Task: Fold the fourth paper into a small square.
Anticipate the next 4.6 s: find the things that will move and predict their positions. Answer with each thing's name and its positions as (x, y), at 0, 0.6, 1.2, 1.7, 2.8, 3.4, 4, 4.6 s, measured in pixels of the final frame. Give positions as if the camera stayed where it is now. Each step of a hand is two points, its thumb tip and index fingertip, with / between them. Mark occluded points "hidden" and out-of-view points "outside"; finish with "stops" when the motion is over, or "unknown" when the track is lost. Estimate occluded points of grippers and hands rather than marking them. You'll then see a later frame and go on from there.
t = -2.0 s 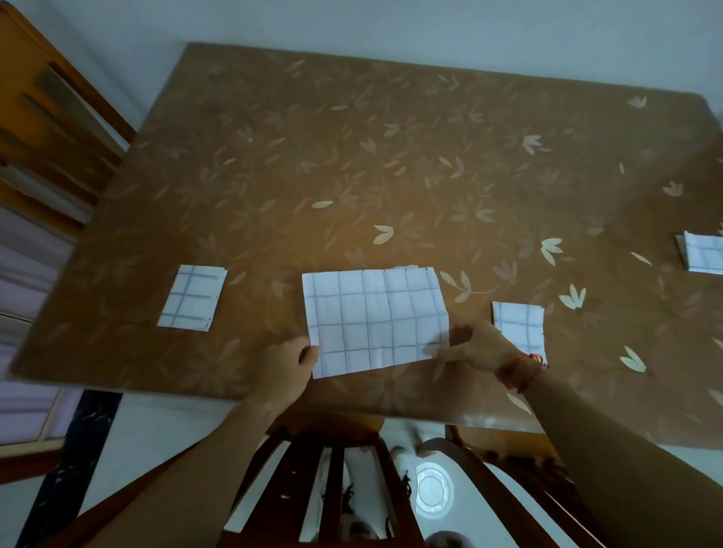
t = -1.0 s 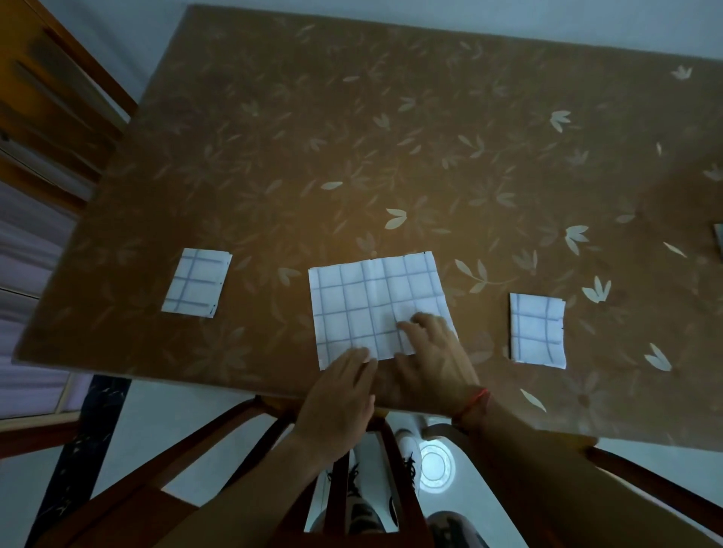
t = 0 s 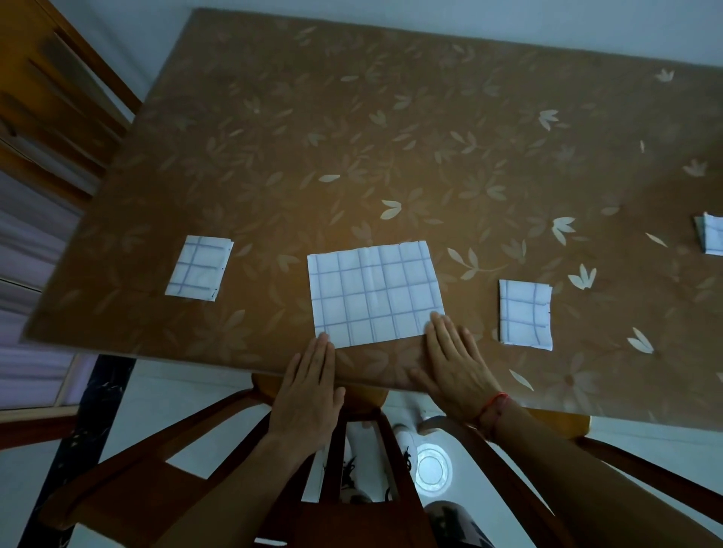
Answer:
white paper with blue grid pattern: (375, 294) (377, 293) (378, 290) (379, 291) (406, 312) (389, 330) (385, 312) (383, 307)
left hand: (340, 385)/(325, 346) (378, 357)/(372, 322) (373, 356)/(370, 323) (371, 355)/(370, 322) (373, 361)/(379, 348) (334, 368)/(347, 352) (337, 350)/(337, 344) (341, 326)/(334, 301)
right hand: (413, 364)/(434, 330) (437, 290)/(441, 306) (420, 251)/(429, 267) (413, 266)/(419, 266) (450, 360)/(444, 362) unknown

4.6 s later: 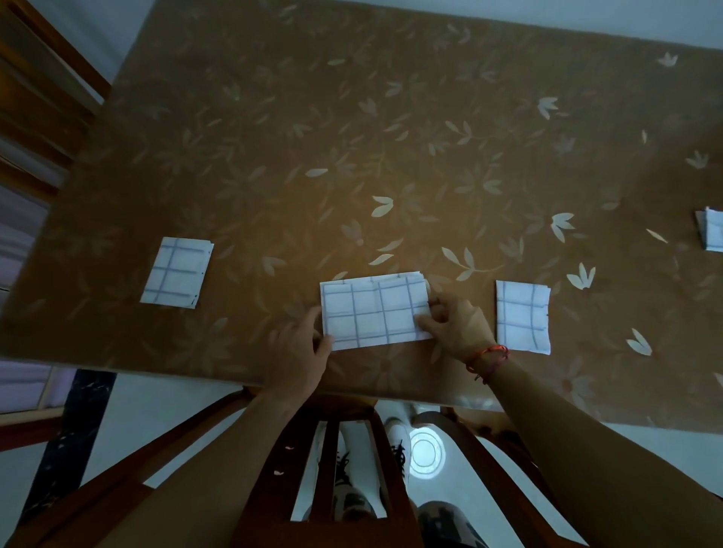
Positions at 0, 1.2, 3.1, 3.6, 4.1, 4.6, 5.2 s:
white paper with blue grid pattern: (375, 311) (374, 305) (376, 308) (382, 311) (393, 336) (392, 342) (388, 321)
left hand: (331, 334)/(323, 307) (335, 328)/(324, 295) (352, 345)/(359, 326) (353, 358)/(358, 329) (365, 373)/(367, 348) (356, 383)/(360, 362) (357, 343)/(353, 354)
right hand: (418, 314)/(424, 299) (343, 329)/(354, 293) (405, 257)/(406, 250) (414, 298)/(417, 297) (413, 352)/(417, 347) (432, 356)/(418, 339) (412, 342)/(411, 332)

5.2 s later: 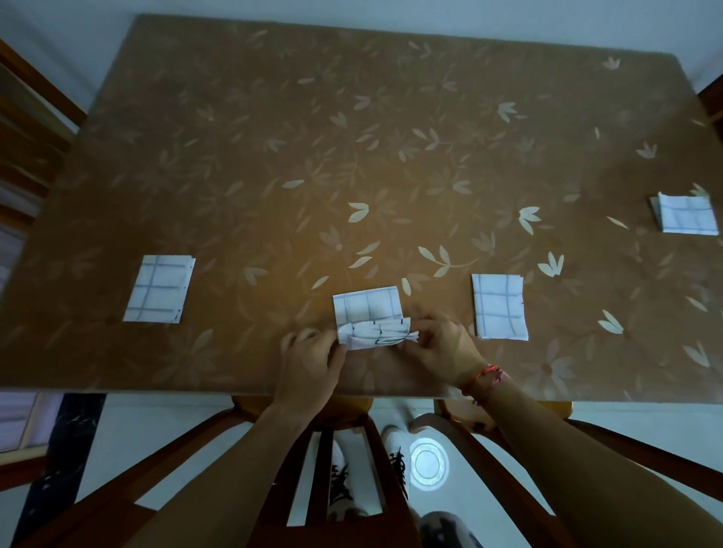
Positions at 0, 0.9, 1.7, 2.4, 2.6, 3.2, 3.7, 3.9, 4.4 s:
white paper with blue grid pattern: (371, 320) (371, 315) (367, 313) (366, 315) (365, 318) (365, 297) (366, 262) (326, 280) (98, 433)
left hand: (341, 343)/(338, 354) (340, 335)/(340, 312) (340, 332)/(337, 303) (340, 324)/(342, 303) (345, 314)/(344, 287) unknown
right hand: (395, 339)/(393, 329) (398, 313)/(406, 297) (353, 324)/(359, 290) (378, 319)/(381, 277) (379, 319)/(379, 274) unknown

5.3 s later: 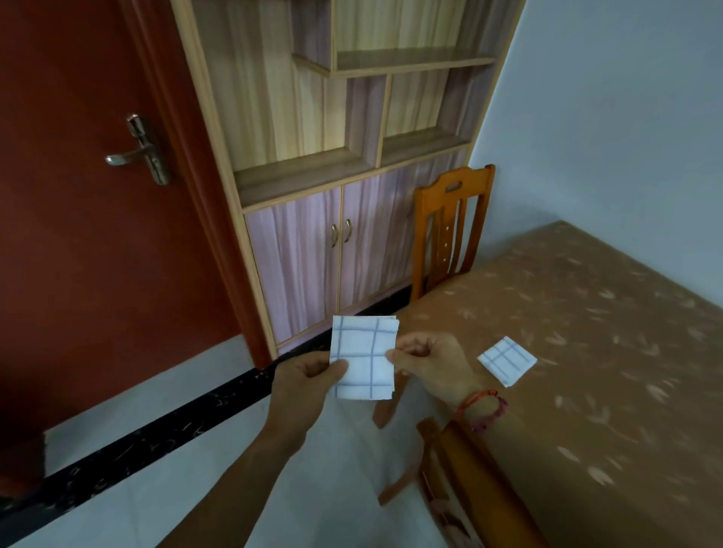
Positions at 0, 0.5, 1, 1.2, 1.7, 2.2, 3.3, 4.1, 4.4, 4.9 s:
white paper with blue grid pattern: (364, 357) (350, 298) (431, 235) (469, 233) (525, 236) (552, 253) (590, 270) (585, 269) stops
left hand: (344, 363)/(346, 354) (336, 297)/(346, 290) (418, 229)/(420, 230) (453, 232)/(457, 229) (511, 230)/(511, 228) (534, 244)/(538, 242) (574, 262)/(574, 257) (576, 262)/(581, 264) (565, 263)/(574, 262) (567, 260)/(577, 262)
right hand: (390, 354)/(390, 353) (366, 278)/(363, 265) (454, 236)/(454, 236) (491, 242)/(495, 246) (541, 250)/(544, 254) (568, 267)/(567, 273) (610, 281)/(609, 285) (590, 274)/(603, 270) (584, 271)/(598, 268) (581, 270)/(596, 269)

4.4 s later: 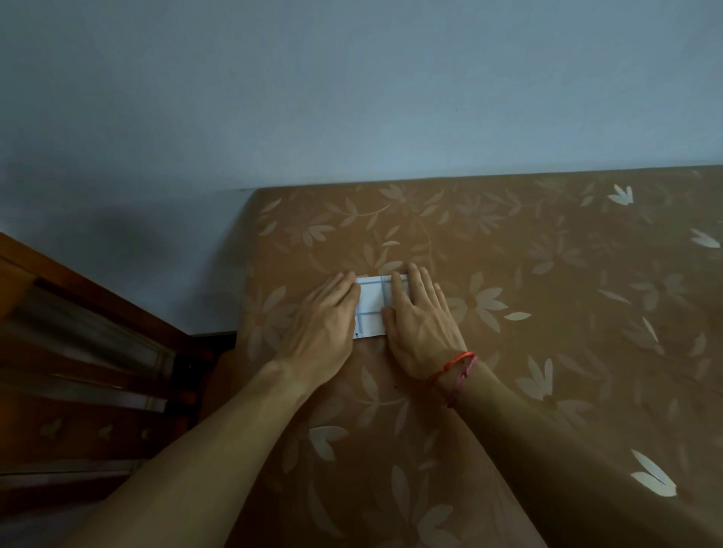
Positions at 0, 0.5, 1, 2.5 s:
right hand: (389, 305)/(398, 268) (387, 313)/(395, 272) (404, 303)/(407, 270) (405, 336)/(410, 314)

